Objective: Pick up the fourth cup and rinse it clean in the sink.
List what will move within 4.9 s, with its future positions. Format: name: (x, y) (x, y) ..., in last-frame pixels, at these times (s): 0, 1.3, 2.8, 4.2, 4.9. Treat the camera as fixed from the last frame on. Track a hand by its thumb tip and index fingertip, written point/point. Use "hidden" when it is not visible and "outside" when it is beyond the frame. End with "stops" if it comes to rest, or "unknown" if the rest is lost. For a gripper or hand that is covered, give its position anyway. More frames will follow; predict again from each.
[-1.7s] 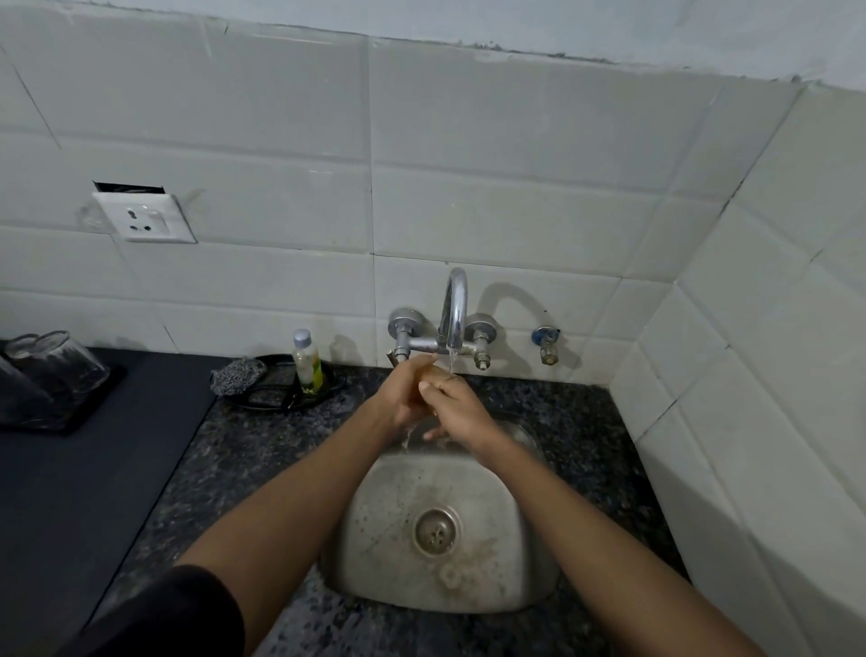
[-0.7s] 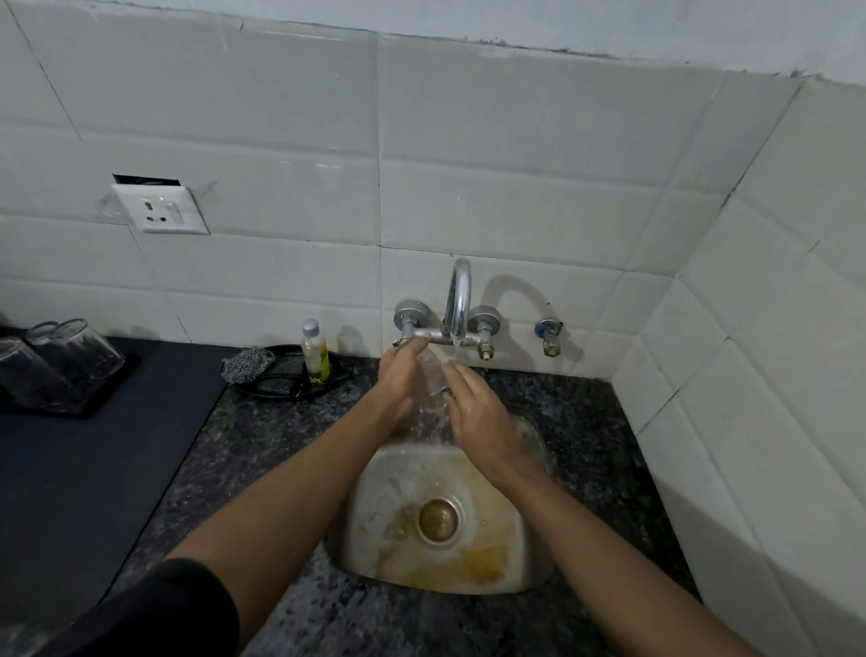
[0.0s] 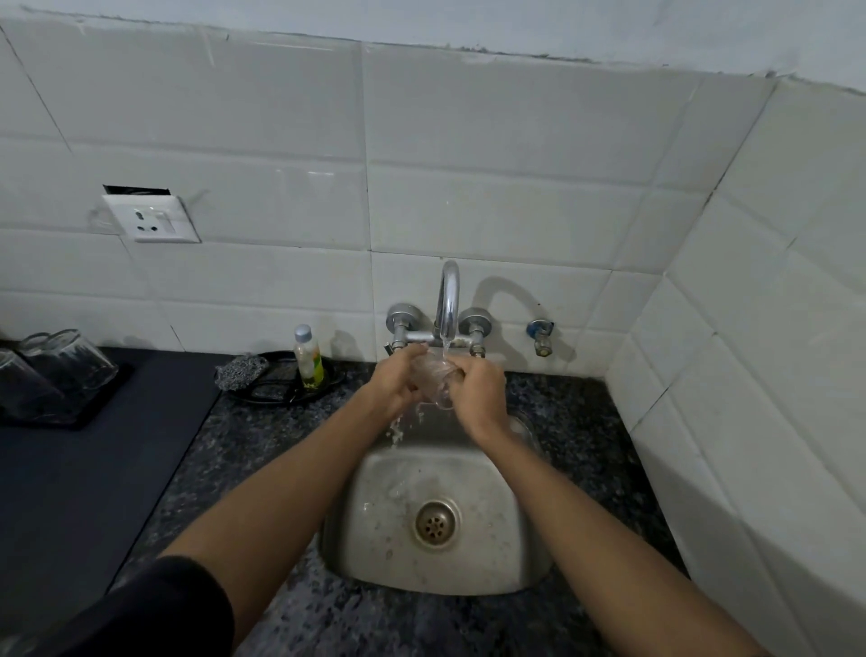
small clear drinking glass: (434, 378) (437, 381) (426, 378) (451, 385) (456, 394)
left hand: (429, 352)/(432, 360) (438, 343)/(450, 365) (425, 344)/(433, 351) (435, 398)/(450, 361) (443, 404)/(455, 373)
right hand: (452, 372)/(442, 361) (447, 364)/(438, 356) (442, 390)/(430, 388) (437, 390)/(451, 375) (441, 381)/(450, 381)

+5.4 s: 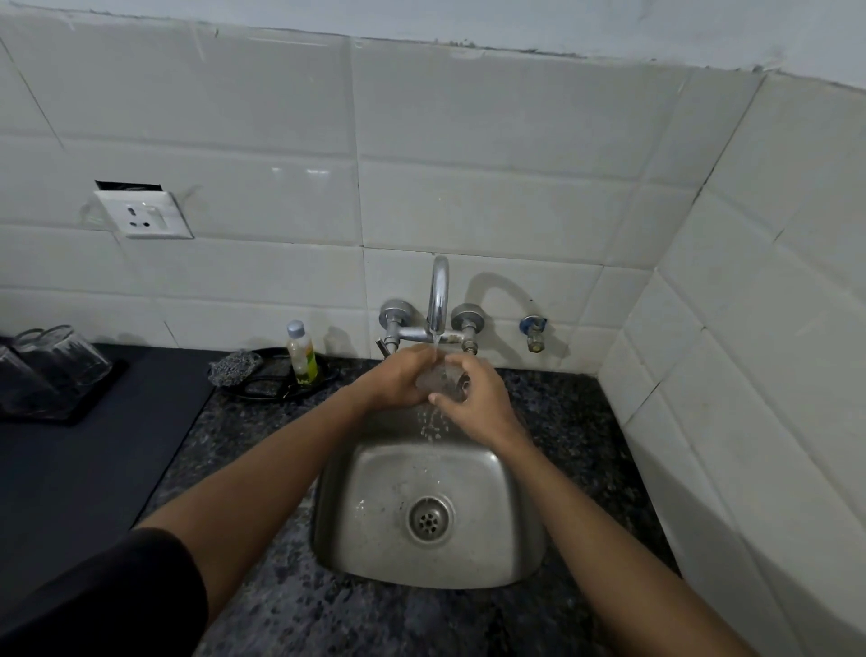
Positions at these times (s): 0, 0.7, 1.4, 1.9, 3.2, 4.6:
small clear drinking glass: (444, 381) (443, 380) (443, 378) (447, 369) (426, 375) (431, 369)
left hand: (433, 393)/(445, 360) (438, 393)/(445, 364) (437, 393)/(437, 367) (441, 393)/(436, 366) (421, 362)/(440, 373) (421, 369)/(431, 374)
right hand: (430, 394)/(448, 360) (432, 396)/(445, 365) (429, 389)/(443, 364) (424, 381)/(444, 358) (421, 383)/(431, 393) (423, 393)/(432, 395)

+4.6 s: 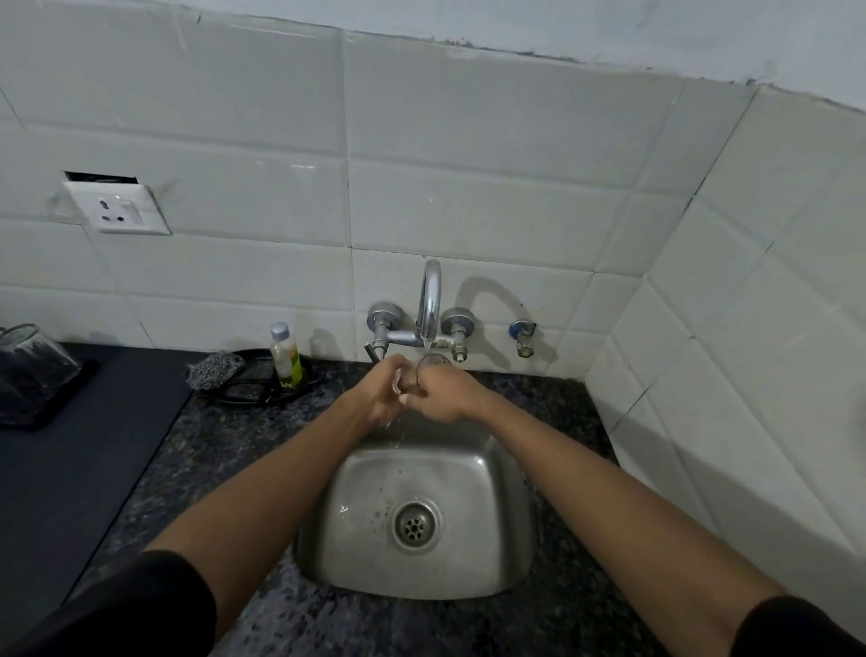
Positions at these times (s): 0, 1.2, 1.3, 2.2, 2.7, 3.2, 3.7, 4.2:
small clear drinking glass: (421, 375) (418, 369) (417, 374) (425, 371) (417, 388) (420, 402) stops
left hand: (411, 374)/(421, 380) (403, 363)/(427, 369) (414, 356)/(435, 367) (418, 361)/(432, 369) (407, 366)/(409, 372) (435, 380)/(429, 368) (391, 360)/(387, 362) (378, 358)/(375, 358)
right hand: (413, 400)/(421, 402) (409, 383)/(414, 384) (427, 389)/(426, 390) (401, 389)/(402, 388) (426, 371)/(436, 386) (406, 424)/(424, 395) (401, 420)/(421, 391) (405, 420)/(419, 386)

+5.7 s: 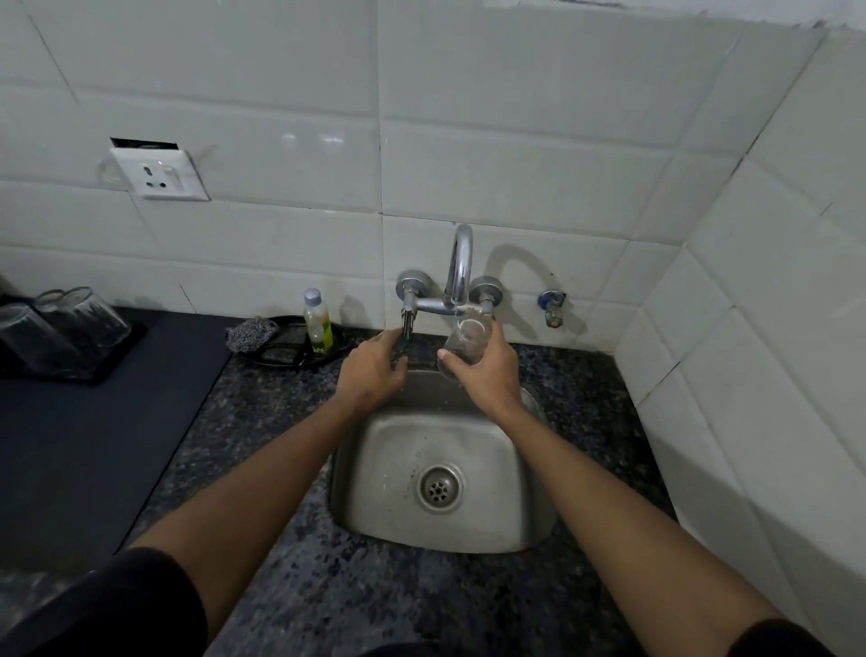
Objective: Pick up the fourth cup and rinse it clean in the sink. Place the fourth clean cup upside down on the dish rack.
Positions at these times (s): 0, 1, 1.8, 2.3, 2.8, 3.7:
small clear drinking glass: (464, 344) (457, 366) (217, 336) (70, 333) (57, 338) (53, 343)
left hand: (406, 359)/(398, 326) (408, 371)/(400, 336) (168, 368)/(149, 345) (62, 407)/(29, 390) (62, 405)/(34, 396) (68, 407)/(38, 396)
right hand: (437, 352)/(472, 325) (431, 375)/(465, 343) (186, 354)/(219, 320) (54, 359)/(73, 326) (41, 359)/(59, 325) (42, 358)/(75, 332)

